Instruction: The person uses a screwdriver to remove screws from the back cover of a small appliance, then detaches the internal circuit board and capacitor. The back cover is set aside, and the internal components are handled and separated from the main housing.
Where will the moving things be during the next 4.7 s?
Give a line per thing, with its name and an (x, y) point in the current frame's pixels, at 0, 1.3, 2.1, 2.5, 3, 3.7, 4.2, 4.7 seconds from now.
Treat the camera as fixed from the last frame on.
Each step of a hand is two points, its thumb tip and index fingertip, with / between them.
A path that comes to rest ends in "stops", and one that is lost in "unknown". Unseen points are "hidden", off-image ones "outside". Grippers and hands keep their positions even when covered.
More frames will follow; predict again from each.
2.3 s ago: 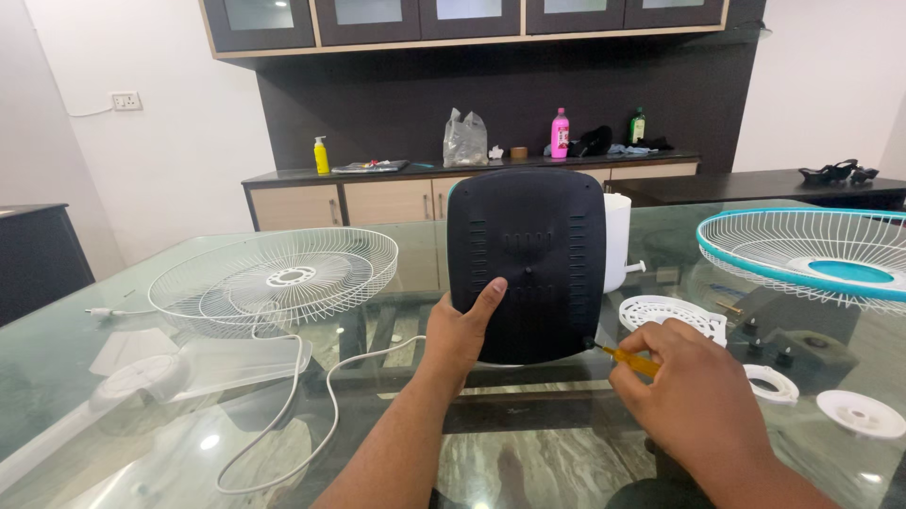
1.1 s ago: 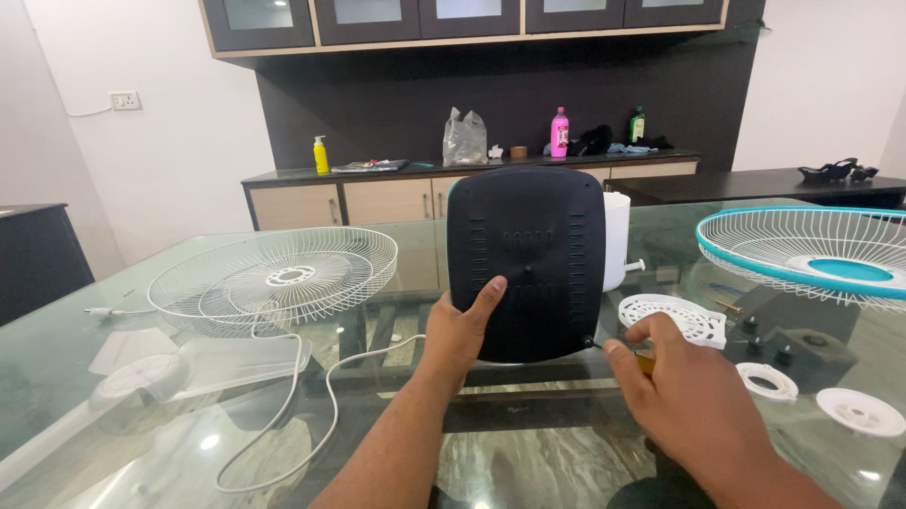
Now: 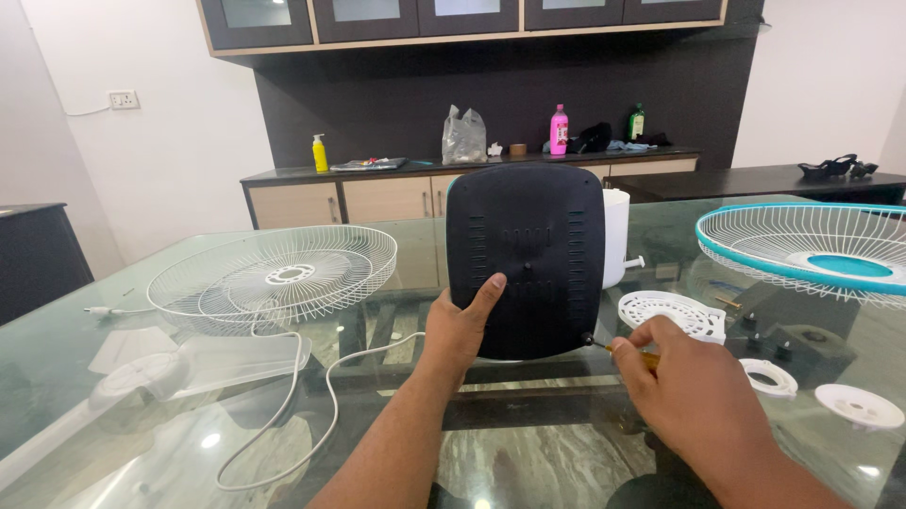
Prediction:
yellow-handled screwdriver: (637, 358) (637, 361) (601, 307) (600, 310) (600, 312) (609, 312) (609, 306) (611, 302)
small black rubber foot with screw: (587, 338) (587, 338) hidden hidden hidden (585, 330) (566, 322) (571, 322)
left hand: (502, 279)/(490, 296) (503, 280)/(492, 294) (501, 278)/(490, 289) (500, 280)/(491, 292) (502, 280)/(492, 294) (485, 265)/(417, 255) (559, 314)/(565, 307) (568, 327)/(567, 326)
right hand: (626, 355)/(646, 356) (621, 365)/(641, 357) (572, 344)/(609, 342) (584, 344)/(601, 334) (589, 353)/(601, 339) (571, 339)/(588, 335) (569, 330)/(574, 324) (578, 321)/(577, 322)

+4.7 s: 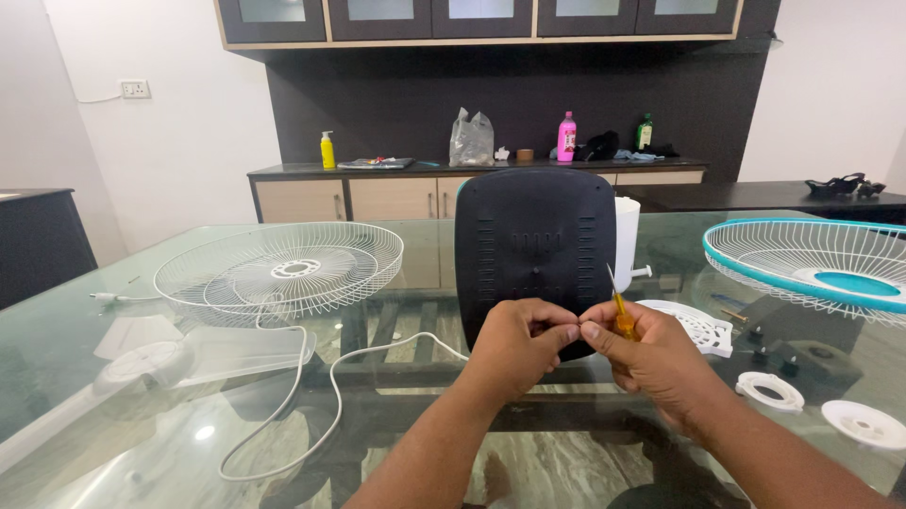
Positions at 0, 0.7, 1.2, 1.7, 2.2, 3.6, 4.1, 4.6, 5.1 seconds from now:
yellow-handled screwdriver: (620, 308) (619, 312) (609, 320) (602, 337) (598, 335) (613, 323) (675, 330) (820, 340) (870, 361)
left hand: (576, 332)/(575, 330) (568, 328)/(569, 342) (573, 344)/(572, 358) (568, 361)/(559, 365) (573, 356)/(567, 362) (573, 335)/(569, 325) (603, 360)/(592, 354) (749, 396)/(736, 388) (843, 424)/(831, 389)
right hand: (586, 326)/(584, 327) (580, 334)/(576, 337) (576, 341)/(581, 352) (580, 368)/(583, 360) (581, 359)/(587, 356) (585, 344)/(592, 341) (642, 346)/(657, 353) (789, 360)/(803, 363) (837, 382)/(847, 387)

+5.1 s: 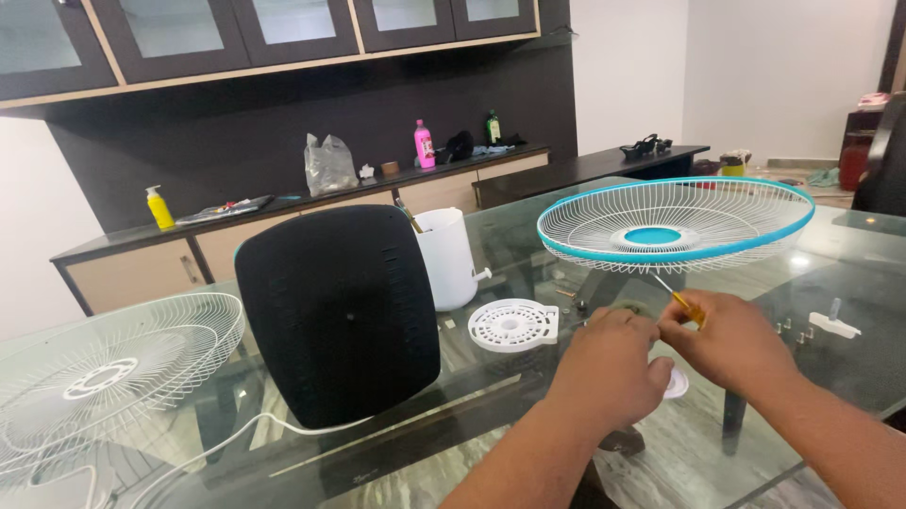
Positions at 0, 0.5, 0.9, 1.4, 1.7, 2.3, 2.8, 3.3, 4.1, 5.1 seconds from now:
yellow-handled screwdriver: (682, 301) (671, 303) (679, 299) (616, 285) (527, 274) (489, 280) (492, 282) (497, 283) (498, 283) (515, 281)
black vented base cover: (344, 317) (344, 317) (344, 317) (344, 317) (344, 317) (362, 304) (375, 299) (376, 303) (378, 306) (361, 260)
left hand: (665, 368)/(654, 338) (662, 361)/(651, 357) (645, 347)/(631, 348) (525, 330)/(518, 323) (423, 305)/(422, 305) (290, 317)/(275, 307) (299, 326)/(296, 321) (319, 323)/(298, 335) (325, 318)/(297, 336) (292, 315)/(289, 283)
right hand: (664, 326)/(673, 327) (655, 336)/(665, 334) (663, 332)/(672, 332) (589, 299)/(598, 298) (501, 295)/(515, 293) (457, 297)/(468, 291) (461, 301)/(472, 290) (459, 306)/(479, 308) (460, 300)/(486, 314) (465, 279)/(472, 251)

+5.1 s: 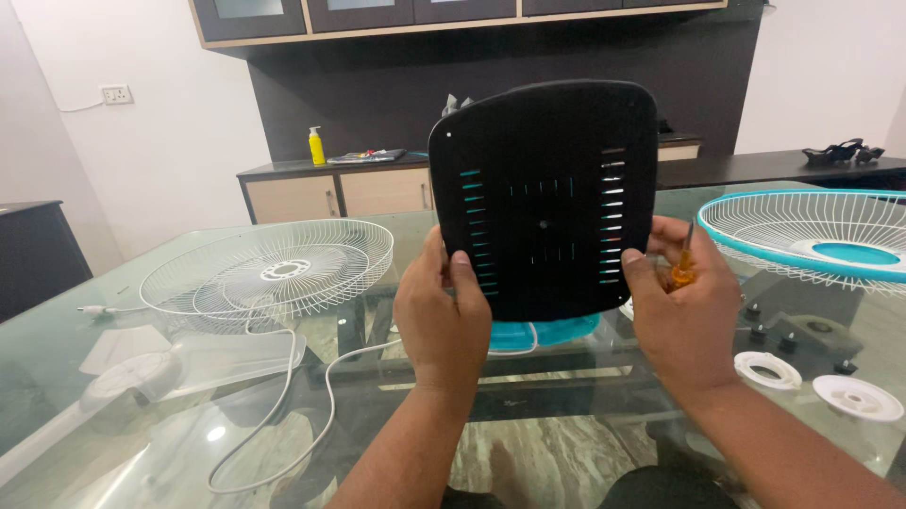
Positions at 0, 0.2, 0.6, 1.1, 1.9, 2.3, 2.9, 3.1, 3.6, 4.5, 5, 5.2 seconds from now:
yellow-handled screwdriver: (684, 263) (710, 258) (716, 257) (662, 286) (468, 347) (445, 354) (447, 370) (447, 369) (448, 370) (490, 309) (516, 280) (540, 282)
black vented base cover: (545, 209) (564, 202) (562, 220) (513, 339) (343, 391) (209, 428) (148, 447) (150, 427) (156, 406) (139, 404) stops
left hand: (458, 252)/(456, 223) (451, 238)/(479, 241) (427, 239)/(465, 226) (380, 303)/(456, 323) (249, 406)/(271, 366) (98, 458)/(92, 436) (26, 486)/(27, 462) (26, 473)/(22, 449) (44, 454)/(9, 441) (378, 216)/(340, 191) (457, 209)/(446, 193) (457, 223)/(452, 228)
right hand: (627, 251)/(639, 225) (648, 241)/(661, 237) (695, 229)/(658, 259) (631, 268)/(614, 304) (476, 358)/(471, 350) (451, 367)/(437, 344) (476, 401)/(427, 361) (476, 403)/(425, 361) (475, 402)/(426, 360) (501, 343)/(466, 293) (488, 301)/(498, 264) (512, 278)/(517, 267)

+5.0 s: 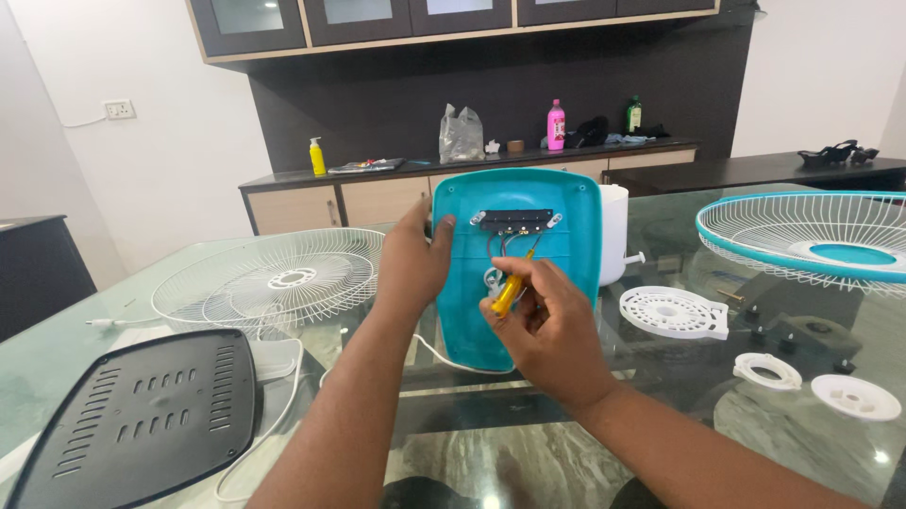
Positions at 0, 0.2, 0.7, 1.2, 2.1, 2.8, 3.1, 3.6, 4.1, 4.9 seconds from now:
yellow-handled screwdriver: (512, 284) (536, 286) (550, 288) (554, 257) (544, 231) (539, 238) (537, 237) (550, 236) (545, 242) (550, 253)
teal fan base housing: (518, 267) (525, 271) (543, 283) stops
left hand: (453, 214)/(441, 199) (452, 229)/(448, 234) (468, 237)/(481, 253) (485, 240)/(488, 253) (483, 240)/(483, 242) (480, 240)/(481, 239) (481, 244)/(482, 245) (486, 251)/(480, 241) (485, 242)/(485, 241) (485, 241)/(483, 241)
right hand: (485, 306)/(495, 268) (508, 283)/(513, 272) (523, 282)/(517, 259) (530, 251)/(529, 241) (521, 239)/(519, 209) (514, 244)/(525, 242) (503, 250)/(519, 241) (517, 229)/(556, 253) (523, 247)/(541, 248) (511, 239)/(545, 258)

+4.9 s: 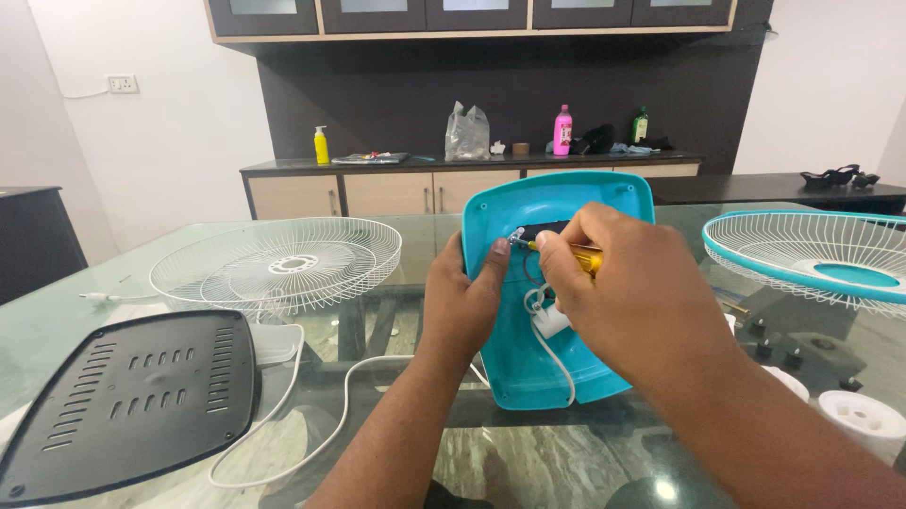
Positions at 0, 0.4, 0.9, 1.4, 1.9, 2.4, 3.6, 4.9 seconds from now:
right hand: (534, 238)/(566, 259) (542, 255)/(557, 247) (547, 248)/(569, 272) (549, 265)/(541, 240) (554, 240)/(567, 279) (539, 258)/(557, 261) (550, 238)/(571, 289) (550, 258)/(567, 251)

